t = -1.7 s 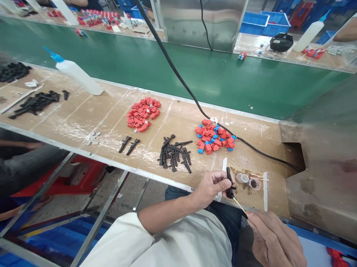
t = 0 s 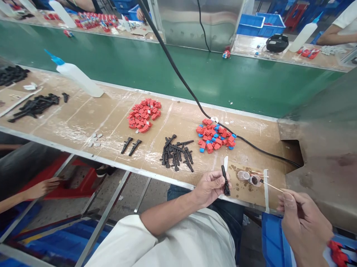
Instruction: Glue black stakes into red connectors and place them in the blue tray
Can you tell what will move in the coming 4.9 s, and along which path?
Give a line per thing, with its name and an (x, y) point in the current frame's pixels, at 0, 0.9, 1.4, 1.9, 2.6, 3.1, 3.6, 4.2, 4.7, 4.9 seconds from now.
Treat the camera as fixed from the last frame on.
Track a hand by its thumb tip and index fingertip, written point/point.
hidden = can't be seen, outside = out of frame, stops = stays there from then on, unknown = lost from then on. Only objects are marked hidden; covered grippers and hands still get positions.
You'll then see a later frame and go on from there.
black plastic stake: (225, 180) (211, 183) (197, 182) (197, 173) (195, 161) (200, 166) (201, 168) (199, 172) (197, 172) (200, 174)
thin wooden glue stick: (272, 186) (261, 177) (264, 183) stops
red connector with blue end: hidden hidden hidden (219, 158) (219, 172) (216, 178) (213, 180) (210, 184) (208, 188) (207, 190)
left hand: (227, 179)/(227, 181) (211, 180)/(213, 184) (195, 180)/(202, 183) (193, 171)/(202, 174) (194, 158)/(200, 160) (200, 163)/(205, 168) (203, 165)/(202, 171) (204, 171)/(200, 174) (200, 172)/(199, 176) (195, 176)/(204, 178)
right hand: (285, 194)/(279, 193) (263, 182)/(262, 172) (206, 143)/(213, 144) (218, 152)/(227, 162) (219, 165)/(218, 162) (216, 172)/(216, 165) (214, 180)/(214, 170) (212, 190)/(213, 177) unknown

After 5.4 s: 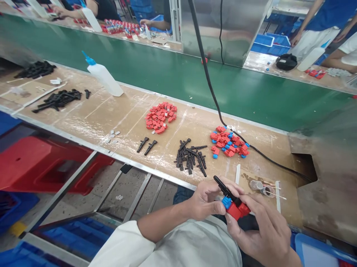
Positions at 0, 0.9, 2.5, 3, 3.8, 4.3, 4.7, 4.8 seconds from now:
black plastic stake: (226, 191) outside hidden hidden hidden hidden hidden hidden
red connector with blue end: (235, 208) outside hidden hidden hidden hidden hidden hidden
black plastic stake: hidden hidden hidden hidden (232, 191) (248, 205) (241, 193) (241, 195)
left hand: (226, 211)/(238, 202) outside/(276, 252) (252, 210)/(253, 207) (189, 141)/(189, 138) (235, 179)/(232, 174) (254, 202)/(250, 194) (246, 188)/(242, 182) (246, 188)/(241, 182)
right hand: (229, 209)/(233, 197) outside unknown

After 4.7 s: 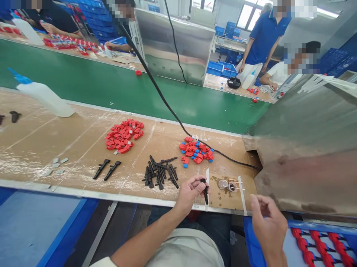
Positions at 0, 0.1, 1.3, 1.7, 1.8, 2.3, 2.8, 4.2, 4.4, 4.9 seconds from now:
thin wooden glue stick: (239, 188) (239, 188) hidden hidden hidden (234, 177) (240, 188) (238, 197) (234, 200) (231, 204)
black plastic stake: (205, 191) (206, 193) hidden hidden hidden (206, 191) (218, 200) (226, 207) (224, 205) (223, 206)
right hand: (245, 197)/(247, 199) (246, 191)/(253, 189) unknown

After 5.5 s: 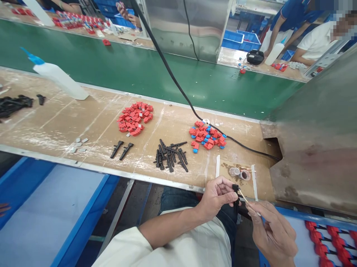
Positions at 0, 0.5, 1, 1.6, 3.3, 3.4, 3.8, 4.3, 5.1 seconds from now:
thin wooden glue stick: (245, 200) (248, 199) (243, 199) (236, 199) (253, 177) stops
black plastic stake: (236, 198) (236, 202) (233, 202) (230, 200) (216, 197) (209, 197) (185, 192) (184, 185) (178, 177)
left hand: (240, 196)/(233, 189) (240, 200)/(234, 192) (237, 198)/(232, 192) (235, 197)/(229, 191) (218, 193)/(219, 191) (209, 194)/(213, 190) (183, 187)/(190, 183) (182, 185)/(189, 181) (178, 172)/(181, 166)

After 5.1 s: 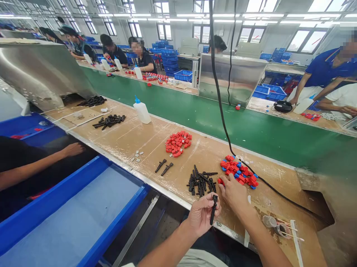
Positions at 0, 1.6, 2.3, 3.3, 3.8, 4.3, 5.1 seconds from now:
black plastic stake: (213, 210) (208, 199) (236, 218) (238, 223) (242, 226) stops
red connector with blue end: (221, 181) (229, 194) hidden (255, 223) (262, 223) (258, 220) (255, 224)
left hand: (215, 205)/(215, 200) (209, 193)/(209, 191) (241, 213)/(236, 207) (244, 218)/(238, 213) (246, 220)/(242, 215) (249, 224)/(242, 218) (252, 227)/(242, 219)
right hand: (222, 184)/(222, 180) (232, 197)/(227, 194) unknown

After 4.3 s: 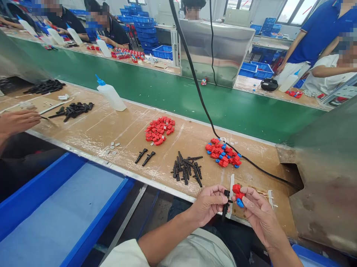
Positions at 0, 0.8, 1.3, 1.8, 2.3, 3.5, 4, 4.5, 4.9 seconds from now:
black plastic stake: (225, 205) (224, 203) (224, 203) (228, 205) (227, 202) (231, 208) (234, 223) (232, 234) (233, 239)
red connector with blue end: (239, 195) (236, 198) (232, 201) (235, 205) (236, 203) (233, 216) (235, 233) (232, 254) (231, 254)
left hand: (229, 200)/(225, 195) (232, 202)/(224, 196) (230, 206)/(223, 200) (232, 207)/(227, 204) (232, 206)/(227, 202) (227, 226)/(230, 205) (228, 238)/(230, 217) (225, 251)/(226, 240) (225, 254)/(229, 236)
right hand: (243, 196)/(238, 191) (237, 200)/(230, 193) (232, 202)/(228, 197) (236, 206)/(234, 199) (236, 205)/(235, 198) (232, 219)/(232, 206) (235, 235)/(235, 222) (232, 257)/(229, 246) (231, 256)/(231, 248)

